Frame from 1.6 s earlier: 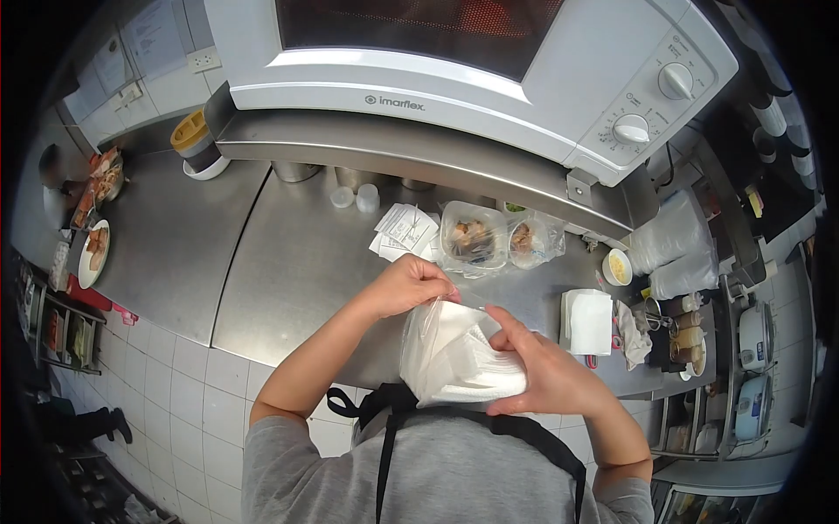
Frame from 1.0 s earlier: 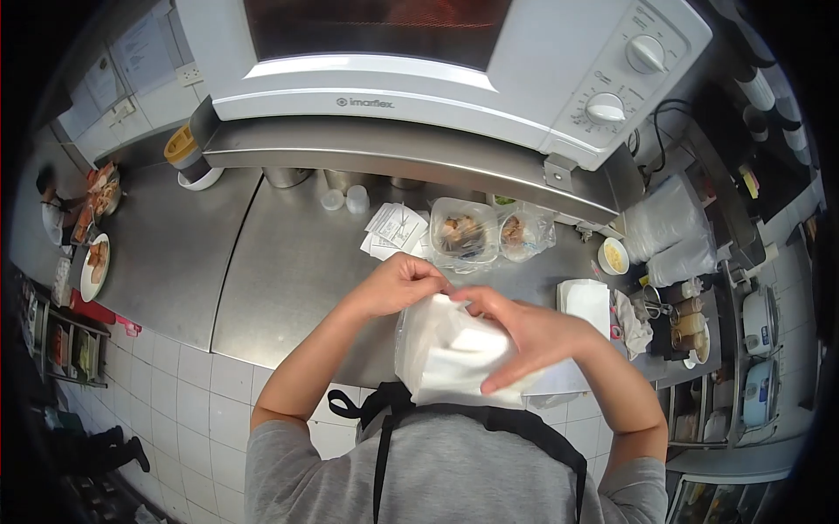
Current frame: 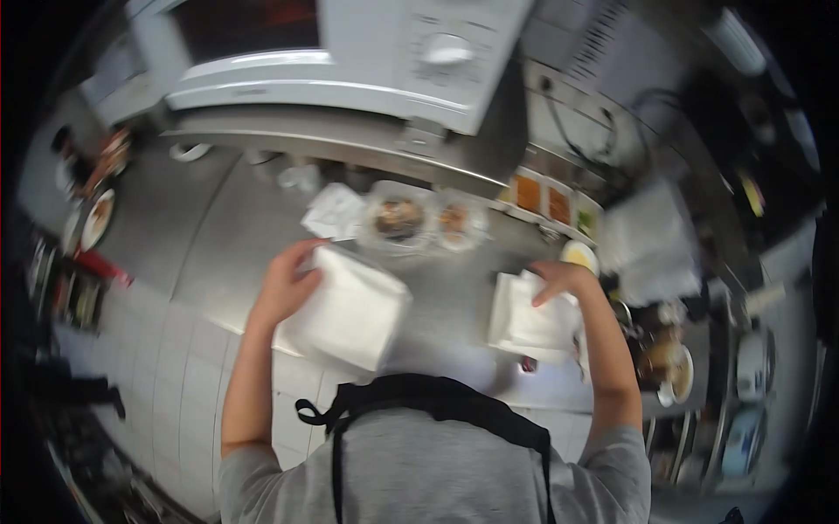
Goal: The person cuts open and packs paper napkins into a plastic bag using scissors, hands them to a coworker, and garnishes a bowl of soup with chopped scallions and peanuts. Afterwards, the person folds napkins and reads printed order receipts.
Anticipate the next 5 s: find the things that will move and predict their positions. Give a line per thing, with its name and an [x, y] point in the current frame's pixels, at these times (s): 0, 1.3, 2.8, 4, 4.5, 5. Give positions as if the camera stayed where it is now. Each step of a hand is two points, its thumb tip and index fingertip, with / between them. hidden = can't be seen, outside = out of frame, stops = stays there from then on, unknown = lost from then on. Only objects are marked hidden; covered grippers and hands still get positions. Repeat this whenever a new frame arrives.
clear plastic pack of white napkins: [347, 309] [333, 306] [323, 273] outside hidden hidden
left hand: [315, 273]/[323, 242] [305, 251]/[312, 237] [286, 266]/[296, 259] outside outside unknown
right hand: [537, 306]/[528, 271] [325, 351]/[315, 293] [341, 341]/[363, 279] outside unknown

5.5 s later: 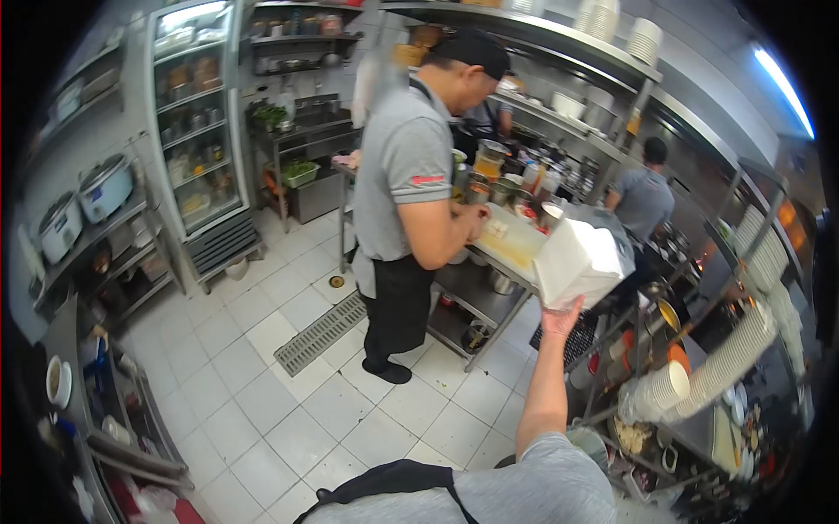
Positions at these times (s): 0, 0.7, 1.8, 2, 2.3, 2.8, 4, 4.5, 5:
left hand: [314, 522]/[315, 522] [301, 518]/[299, 517] [398, 500]/[390, 503] [404, 504]/[399, 508] [383, 520]/[386, 520] outside unknown
right hand: [583, 298]/[572, 284] [371, 320]/[371, 299] [392, 381]/[385, 378] [382, 388]/[378, 385] [341, 409]/[340, 405] [233, 442]/[238, 442] unknown

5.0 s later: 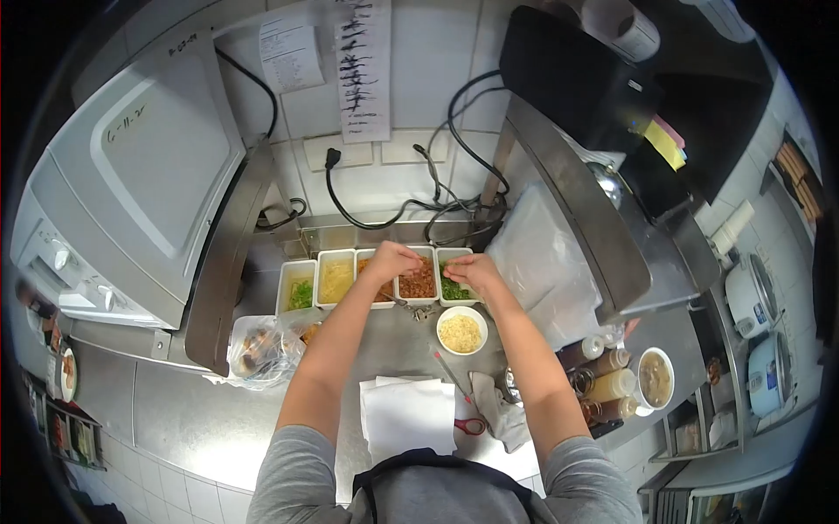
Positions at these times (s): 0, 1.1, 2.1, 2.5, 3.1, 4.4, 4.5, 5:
pinch of chopped scallions: [448, 269] [663, 379] [669, 389] [669, 389] [669, 389] hidden hidden hidden
left hand: [420, 263]/[419, 263] [673, 370]/[670, 368] [685, 385]/[689, 375] [684, 385]/[686, 376] [630, 421]/[625, 425] [637, 471]/[644, 448] [623, 503]/[637, 465] [264, 517]/[291, 487]
right hand: [449, 269]/[448, 266] [656, 376]/[655, 377] [634, 430]/[639, 408] [643, 423]/[641, 410] [671, 363]/[677, 349] [680, 415]/[673, 399] [634, 444]/[602, 434] outside

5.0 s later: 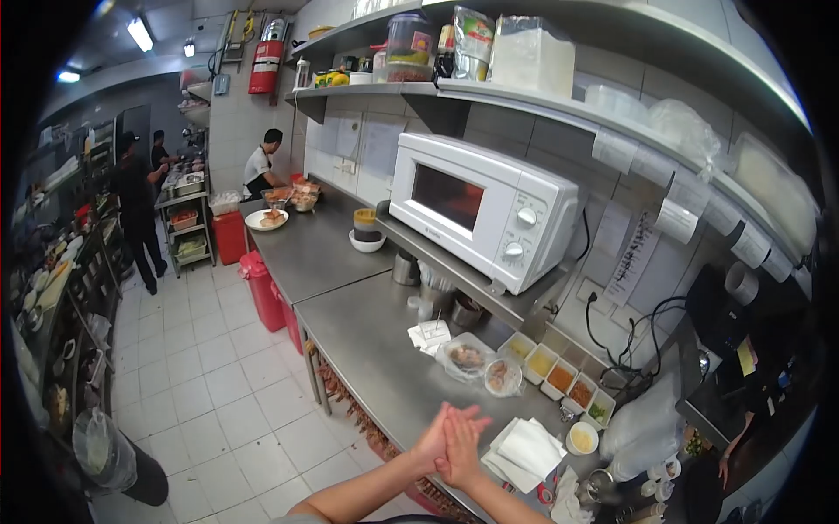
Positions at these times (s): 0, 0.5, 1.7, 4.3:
round clear tub of peanuts: [408, 72] [408, 72] [381, 74] hidden
left hand: [442, 403]/[471, 407] [391, 415]/[404, 403] [302, 146]/[310, 129] unknown
right hand: [429, 457]/[446, 415] [467, 389]/[482, 398] [383, 72]/[391, 64] unknown

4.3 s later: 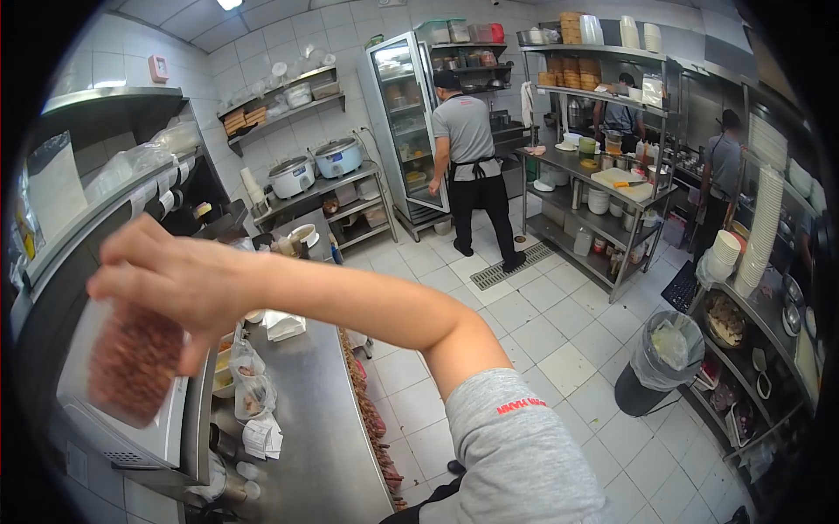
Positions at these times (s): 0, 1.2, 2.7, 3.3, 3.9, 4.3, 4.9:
round clear tub of peanuts: hidden [388, 295] [321, 253] [311, 287] stops
round clear plastic lid: hidden [390, 286] [318, 251] [295, 263] [291, 283] [290, 284] [294, 278]

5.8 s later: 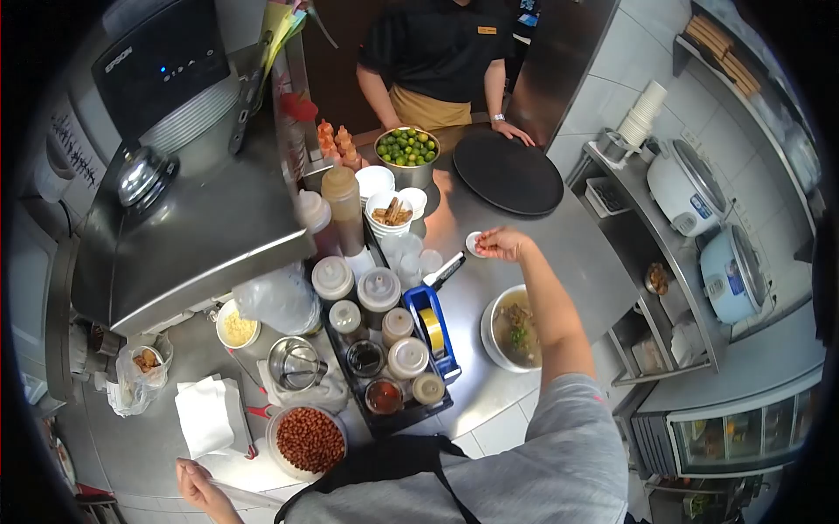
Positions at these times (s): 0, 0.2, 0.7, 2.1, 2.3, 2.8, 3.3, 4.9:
round clear tub of peanuts: [308, 440] [308, 440] [308, 440] [308, 440] [308, 440] [304, 440] [321, 432] outside
round clear plastic lid: [246, 496] [248, 492] [244, 484] [226, 470] [233, 470] [287, 434] [298, 439] outside
left hand: [186, 464]/[202, 479] [184, 456]/[201, 474] [187, 448]/[203, 466] [175, 425]/[194, 438] [182, 423]/[203, 435] [244, 413]/[246, 414] [278, 430]/[264, 412] outside
right hand: [477, 243]/[474, 240] [480, 245]/[478, 242] [493, 225]/[489, 223] [295, 421]/[286, 419] [297, 423]/[289, 418] [307, 402]/[332, 428] [333, 437]/[324, 417] unknown

